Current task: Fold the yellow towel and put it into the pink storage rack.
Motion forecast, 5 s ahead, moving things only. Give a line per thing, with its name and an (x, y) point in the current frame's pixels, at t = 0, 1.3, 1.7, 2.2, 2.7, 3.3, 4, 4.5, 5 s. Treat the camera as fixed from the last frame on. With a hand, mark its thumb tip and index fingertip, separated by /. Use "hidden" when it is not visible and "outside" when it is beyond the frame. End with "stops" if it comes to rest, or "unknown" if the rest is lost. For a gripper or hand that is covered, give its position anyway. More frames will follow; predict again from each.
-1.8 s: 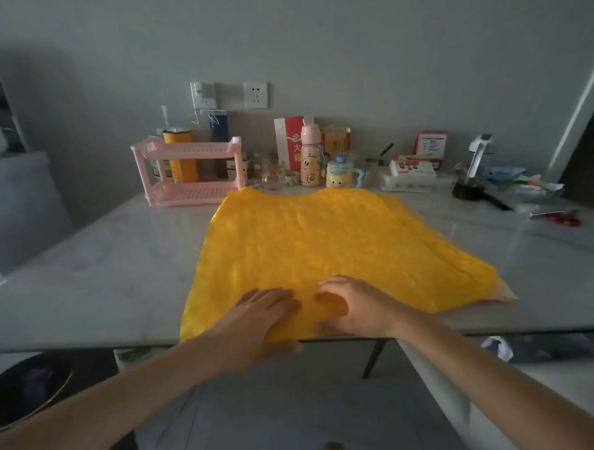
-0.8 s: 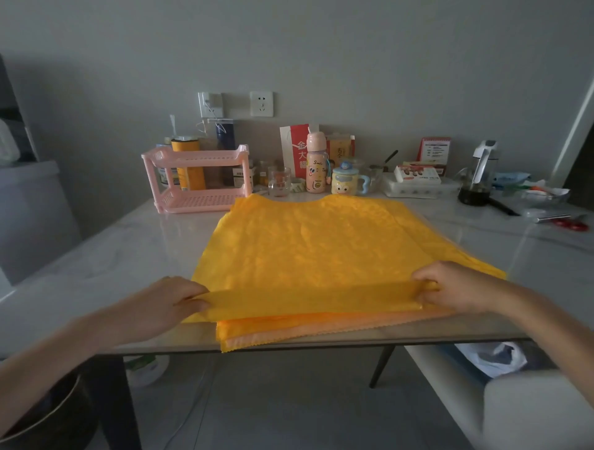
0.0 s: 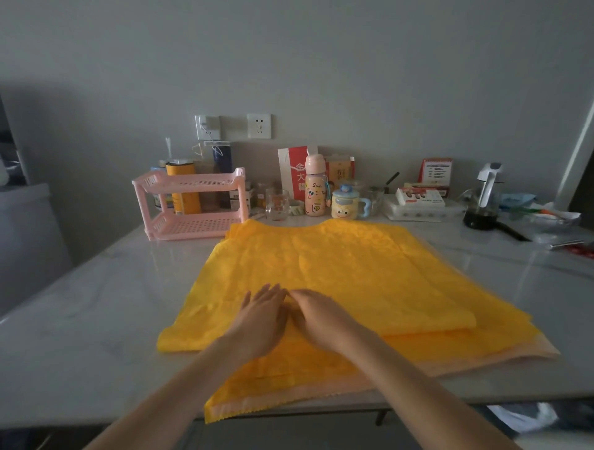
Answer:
yellow towel: (316, 283) (309, 314) (306, 308) (307, 304) (300, 307) (298, 314) (294, 314) (300, 324) (297, 334)
left hand: (287, 301)/(288, 280) (175, 387)/(170, 390) (174, 303)/(166, 307) (180, 312)/(162, 323) (264, 301)/(267, 277) (224, 336)/(211, 304) (166, 345)/(190, 331) (149, 324)/(130, 341) (148, 330)/(135, 318)
right hand: (288, 305)/(285, 288) (440, 344)/(405, 335) (430, 296)/(441, 296) (423, 293)/(434, 290) (305, 296)/(298, 273) (367, 339)/(360, 296) (424, 327)/(397, 314) (414, 294)/(431, 312) (422, 315)/(439, 303)

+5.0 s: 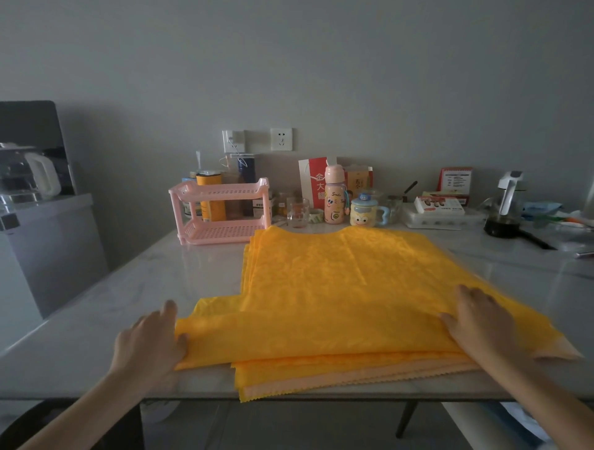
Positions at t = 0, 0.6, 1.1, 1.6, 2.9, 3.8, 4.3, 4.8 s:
yellow towel: (320, 329) (318, 331) (325, 333) (315, 331) (311, 317) (318, 313) (331, 281) (313, 302)
left hand: (188, 321)/(177, 310) (273, 352)/(272, 309) (223, 373)/(224, 321) (190, 353)/(197, 361) (268, 323)/(264, 299) (230, 322)/(237, 316) (240, 194)/(251, 185) (318, 316)/(313, 294)
right hand: (441, 316)/(458, 305) (327, 348)/(328, 305) (401, 363)/(394, 306) (440, 332)/(423, 330) (298, 323)/(300, 295) (370, 320)/(354, 298) (352, 301)/(348, 287) (341, 302)/(339, 287)

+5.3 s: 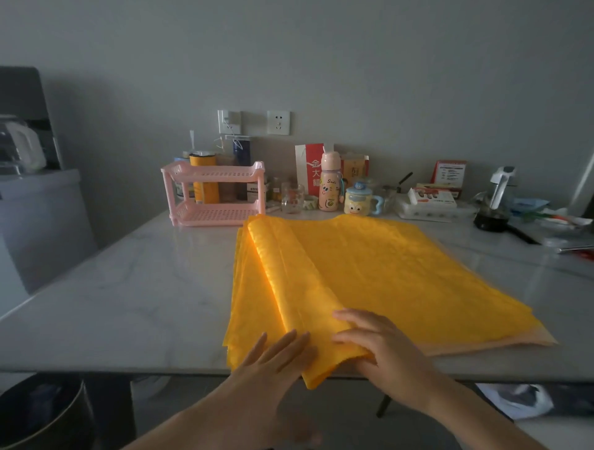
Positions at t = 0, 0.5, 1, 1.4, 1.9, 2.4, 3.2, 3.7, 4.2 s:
yellow towel: (299, 292) (299, 305) (294, 290) (293, 288) (292, 289) (296, 296) (294, 294) (289, 290) (297, 287)
left hand: (319, 401)/(312, 333) (289, 377)/(313, 361) (289, 323)/(273, 297) (285, 341)/(288, 347) (300, 347)/(290, 311) (283, 341)/(277, 344) (278, 361)/(288, 334) (279, 315)/(288, 311) (287, 280)/(280, 285)
right hand: (341, 350)/(321, 330) (330, 378)/(315, 359) (326, 321)/(329, 298) (296, 352)/(298, 331) (317, 336)/(305, 314) (322, 342)/(327, 353) (322, 300)/(333, 313) (299, 340)/(295, 311) (314, 334)/(295, 320)

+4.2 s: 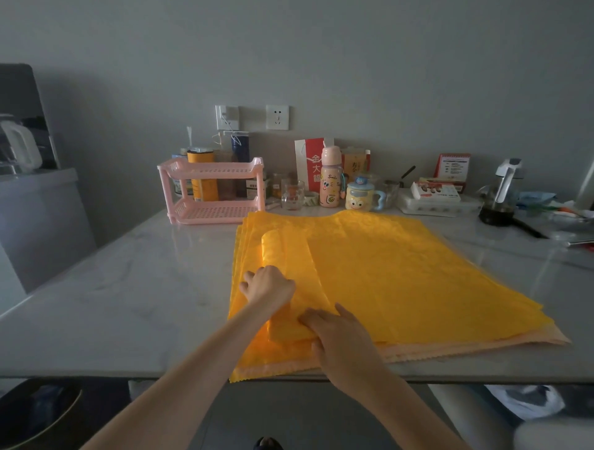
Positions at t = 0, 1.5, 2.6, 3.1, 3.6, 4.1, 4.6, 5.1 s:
yellow towel: (297, 286) (281, 278) (282, 304) (288, 318) (288, 305) (278, 303) (280, 293) (286, 315)
left hand: (287, 278)/(281, 284) (293, 275)/(299, 280) (313, 302)/(321, 312) (293, 280)/(295, 275) (282, 262)/(292, 278) (289, 276)/(294, 278) (260, 256)/(272, 267) (264, 264)/(273, 278)
right hand: (315, 334)/(296, 319) (301, 288)/(301, 284) (326, 368)/(302, 350) (332, 366)/(305, 352) (297, 291)/(293, 282) (272, 304)/(277, 298) (294, 314)/(273, 291) (291, 320)/(279, 305)

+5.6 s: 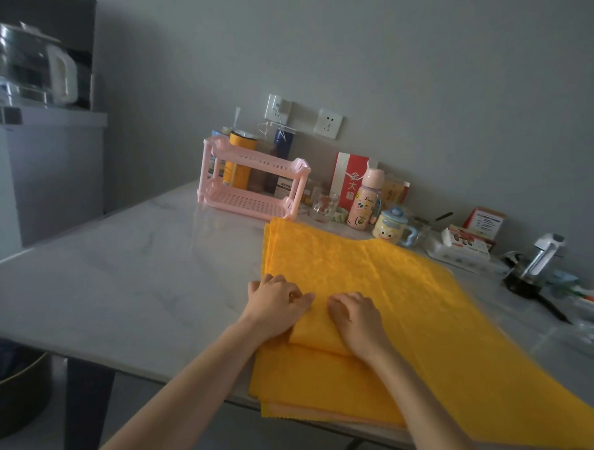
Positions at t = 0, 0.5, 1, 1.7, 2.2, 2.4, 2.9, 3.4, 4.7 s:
yellow towel: (318, 325) (305, 301) (264, 207) (222, 191) (227, 196) stops
yellow towel: (390, 320) (390, 320) (390, 320) (390, 320) (390, 320) (390, 320) (368, 308) (357, 310) (350, 311)
left hand: (313, 289)/(303, 293) (306, 260)/(305, 266) (227, 226)/(228, 220) (212, 225)/(218, 223) (304, 288)/(298, 288) (358, 392)/(342, 386) (371, 422)/(352, 388) (296, 383)/(311, 412) (333, 395)/(318, 324)
right hand: (325, 297)/(324, 301) (315, 290)/(315, 286) (269, 213)/(269, 210) (231, 192)/(236, 196) (356, 315)/(348, 311) (382, 383)/(364, 350) (393, 401)/(385, 381) (499, 443)/outside outside/(482, 378)

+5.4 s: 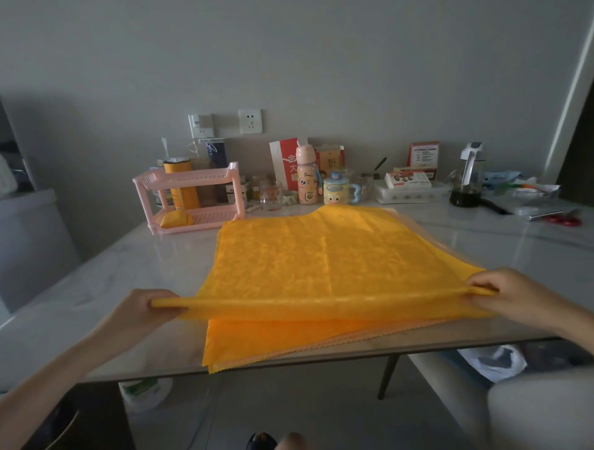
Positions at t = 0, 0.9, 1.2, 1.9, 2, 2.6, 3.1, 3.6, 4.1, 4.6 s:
left hand: (181, 310)/(187, 315) (203, 281)/(194, 283) (271, 276)/(270, 263) (254, 308)/(243, 281) (253, 315)/(241, 282) (206, 339)/(220, 332) (198, 299)/(186, 306) (199, 288)/(184, 303) (195, 301)/(194, 286) (281, 302)/(267, 280)
right hand: (443, 304)/(458, 306) (453, 294)/(472, 291) (344, 280)/(337, 266) (384, 301)/(400, 275) (389, 309)/(406, 276) (442, 300)/(415, 294) (459, 275)/(457, 272) (447, 273)/(455, 278) (434, 279)/(433, 268) (312, 309)/(314, 278)

